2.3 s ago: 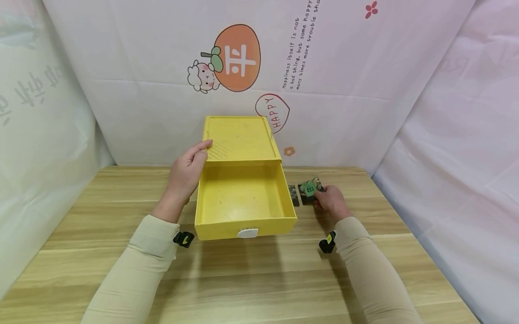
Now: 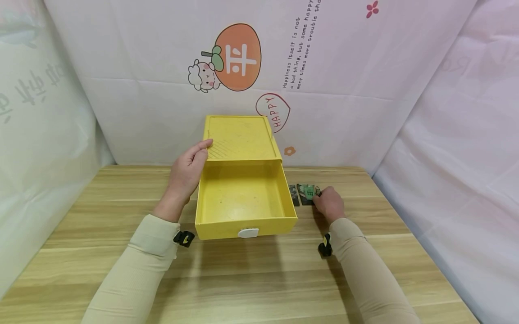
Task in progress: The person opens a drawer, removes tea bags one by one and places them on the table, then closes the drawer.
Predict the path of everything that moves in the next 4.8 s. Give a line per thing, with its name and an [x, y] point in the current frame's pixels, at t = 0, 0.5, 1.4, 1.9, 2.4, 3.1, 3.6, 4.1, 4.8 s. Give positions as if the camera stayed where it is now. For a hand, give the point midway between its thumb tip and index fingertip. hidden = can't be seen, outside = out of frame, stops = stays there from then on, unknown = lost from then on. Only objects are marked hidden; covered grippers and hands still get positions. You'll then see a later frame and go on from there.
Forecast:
right hand: [324, 201] [326, 198] [326, 195] [325, 188] [321, 175] [306, 161] [289, 170] [279, 181] [258, 214]

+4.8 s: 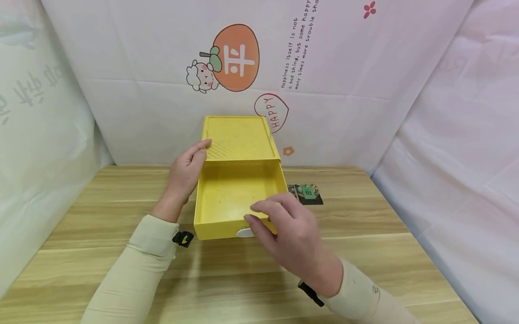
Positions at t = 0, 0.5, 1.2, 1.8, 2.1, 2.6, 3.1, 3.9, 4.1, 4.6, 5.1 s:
yellow plastic drawer with white handle: [243, 204] [243, 204] [243, 205] [243, 203] [243, 201] [243, 197] [243, 192] [242, 184] [241, 182] [241, 179] [241, 176]
right hand: [256, 214] [248, 229] [245, 233] [246, 230] [245, 227] [245, 219] [246, 211] [245, 198] [244, 195] [244, 187] [242, 180]

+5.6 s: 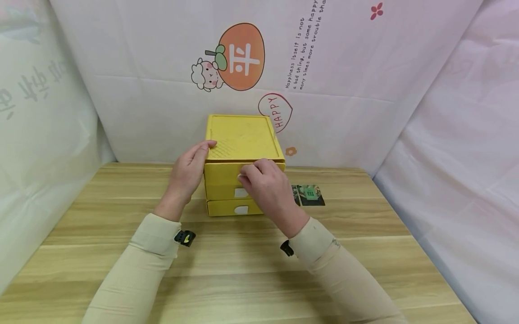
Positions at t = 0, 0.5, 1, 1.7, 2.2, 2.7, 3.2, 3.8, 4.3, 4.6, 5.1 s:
right hand: [246, 176] [246, 172] [246, 172] [246, 172] [248, 173] [242, 190] [241, 194] [243, 192] [244, 191] [245, 192] [245, 197]

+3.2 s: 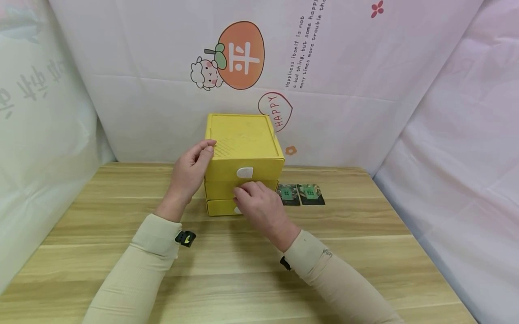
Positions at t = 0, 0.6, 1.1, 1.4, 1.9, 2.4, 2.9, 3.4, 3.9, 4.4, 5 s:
yellow plastic drawer with white handle: [241, 190] [241, 190] [241, 190] [241, 192] [242, 194] [242, 197] [243, 200] [243, 203] [243, 205] [244, 208] [244, 211]
black tea bag packet with teal label: hidden hidden hidden hidden hidden hidden [255, 188] [257, 191] [256, 195] [256, 201] [256, 206]
right hand: [241, 194] [242, 192] [243, 190] [244, 192] [245, 196] [245, 203] [247, 209] [246, 215] [247, 219] [247, 226] [249, 232]

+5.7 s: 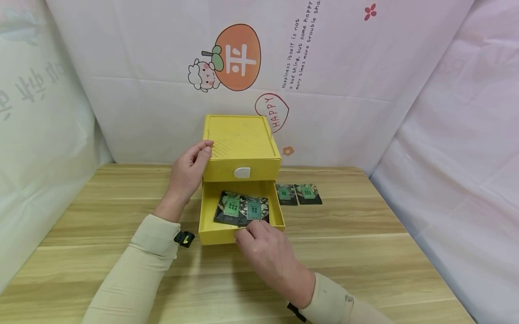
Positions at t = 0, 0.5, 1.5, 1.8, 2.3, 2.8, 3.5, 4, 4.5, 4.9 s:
right hand: [245, 237] [245, 239] [245, 246] [246, 249] [244, 252] [242, 253] [248, 237] [254, 213] [254, 213] [256, 219]

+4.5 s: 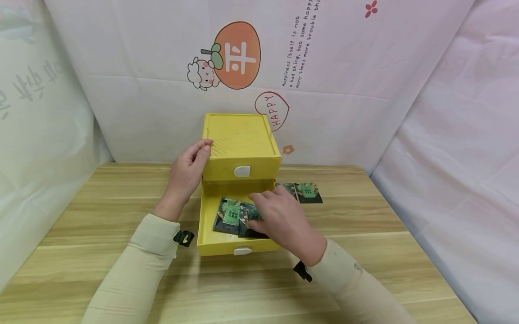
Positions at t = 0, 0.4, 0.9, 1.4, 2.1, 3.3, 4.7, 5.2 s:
black tea bag packet with teal label: [252, 219] [252, 219] [251, 219] [251, 219] [252, 219] [252, 220] [254, 209] [259, 198]
right hand: [254, 213] [256, 218] [260, 222] [262, 223] [264, 224] [260, 219] [261, 204] [270, 197]

